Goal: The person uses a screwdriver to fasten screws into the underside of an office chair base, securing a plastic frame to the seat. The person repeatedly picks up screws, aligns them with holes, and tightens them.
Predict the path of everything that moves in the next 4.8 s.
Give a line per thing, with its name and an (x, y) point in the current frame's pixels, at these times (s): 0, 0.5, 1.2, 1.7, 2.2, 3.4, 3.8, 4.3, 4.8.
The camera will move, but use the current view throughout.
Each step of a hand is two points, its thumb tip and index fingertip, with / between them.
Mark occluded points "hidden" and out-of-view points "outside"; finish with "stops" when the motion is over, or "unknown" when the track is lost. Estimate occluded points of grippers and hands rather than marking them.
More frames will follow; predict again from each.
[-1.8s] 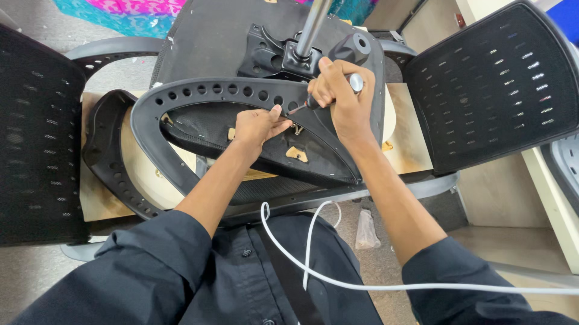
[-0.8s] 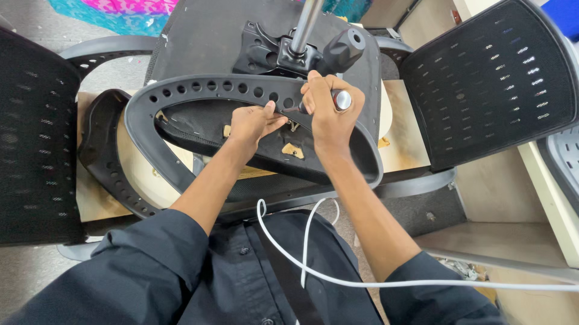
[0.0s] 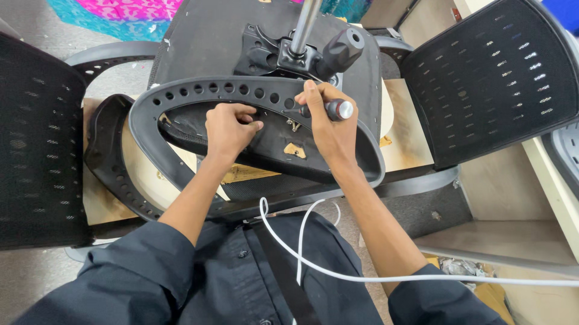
red and black screwdriver: (324, 110) (324, 109) (332, 105) (322, 115) (314, 123) (310, 123) (310, 122) (315, 126) (305, 123)
small metal screw: hidden hidden (275, 121) (259, 117) (247, 130) (244, 132) (246, 133) (249, 136) (240, 131)
left hand: (259, 122)/(252, 108) (265, 119)/(263, 116) (273, 123)/(271, 119) (255, 115)/(257, 116) (238, 133)/(243, 126) (237, 133)/(243, 125) (238, 136)/(244, 125) (243, 138)/(247, 126) (236, 133)/(238, 123)
right hand: (308, 83)/(302, 102) (311, 81)/(306, 104) (327, 77)/(314, 99) (342, 86)/(323, 107) (335, 90)/(319, 114) (331, 91)/(310, 112) (331, 91)/(310, 113) (341, 91)/(322, 120) (315, 110)/(313, 114)

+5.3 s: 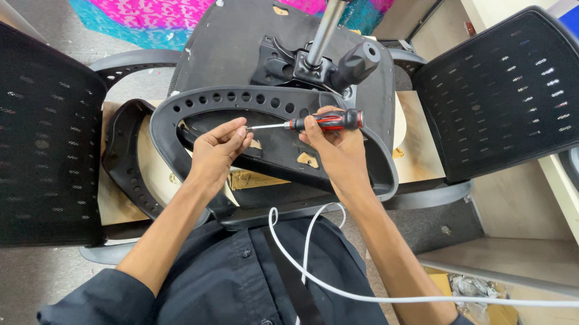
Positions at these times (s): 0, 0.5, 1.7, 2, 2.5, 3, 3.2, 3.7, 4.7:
red and black screwdriver: (312, 123) (305, 105) (273, 97) (276, 97) (268, 86) (259, 90) (258, 83) (247, 87) (259, 88)
perforated plastic armrest frame: (261, 101) (261, 101) (253, 97) (254, 96) (254, 96) (251, 97) stops
small metal screw: (249, 128) (243, 119) (236, 107) (237, 108) (237, 107) hidden hidden hidden hidden
left hand: (242, 132)/(245, 121) (229, 117)/(236, 122) (220, 105)/(235, 110) stops
right hand: (309, 121)/(312, 117) (299, 107)/(306, 96) (255, 103)/(264, 88) (250, 100)/(279, 101) (250, 97)/(261, 77) (240, 89)/(272, 85) (232, 81)/(258, 76) (232, 101)/(242, 84) (245, 94)/(252, 78)

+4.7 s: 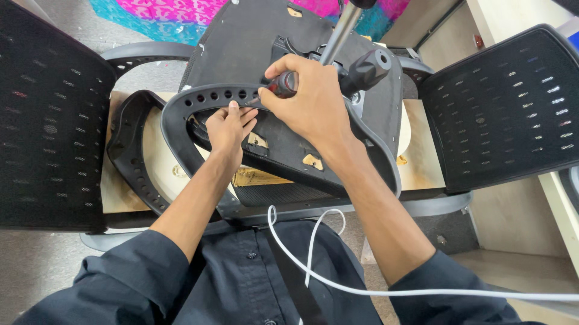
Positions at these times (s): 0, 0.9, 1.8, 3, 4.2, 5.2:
right hand: (264, 93)/(272, 78) (275, 80)/(285, 74) (266, 92)/(294, 103) (277, 72)/(301, 96) (267, 78)/(281, 81) (279, 101)/(286, 81)

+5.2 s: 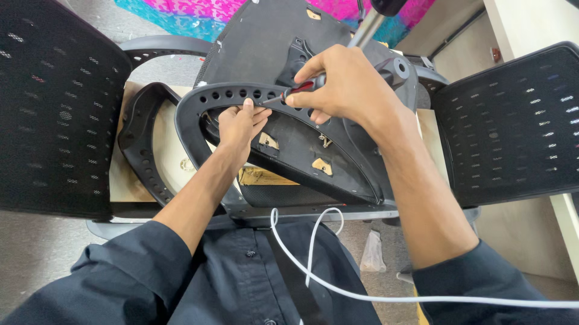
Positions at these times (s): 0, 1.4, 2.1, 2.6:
red and black screwdriver: (300, 88) (294, 81) (292, 82) (292, 72)
right hand: (292, 101)/(300, 81) (276, 88)/(282, 79) (280, 96)/(271, 69) (270, 59)/(286, 49)

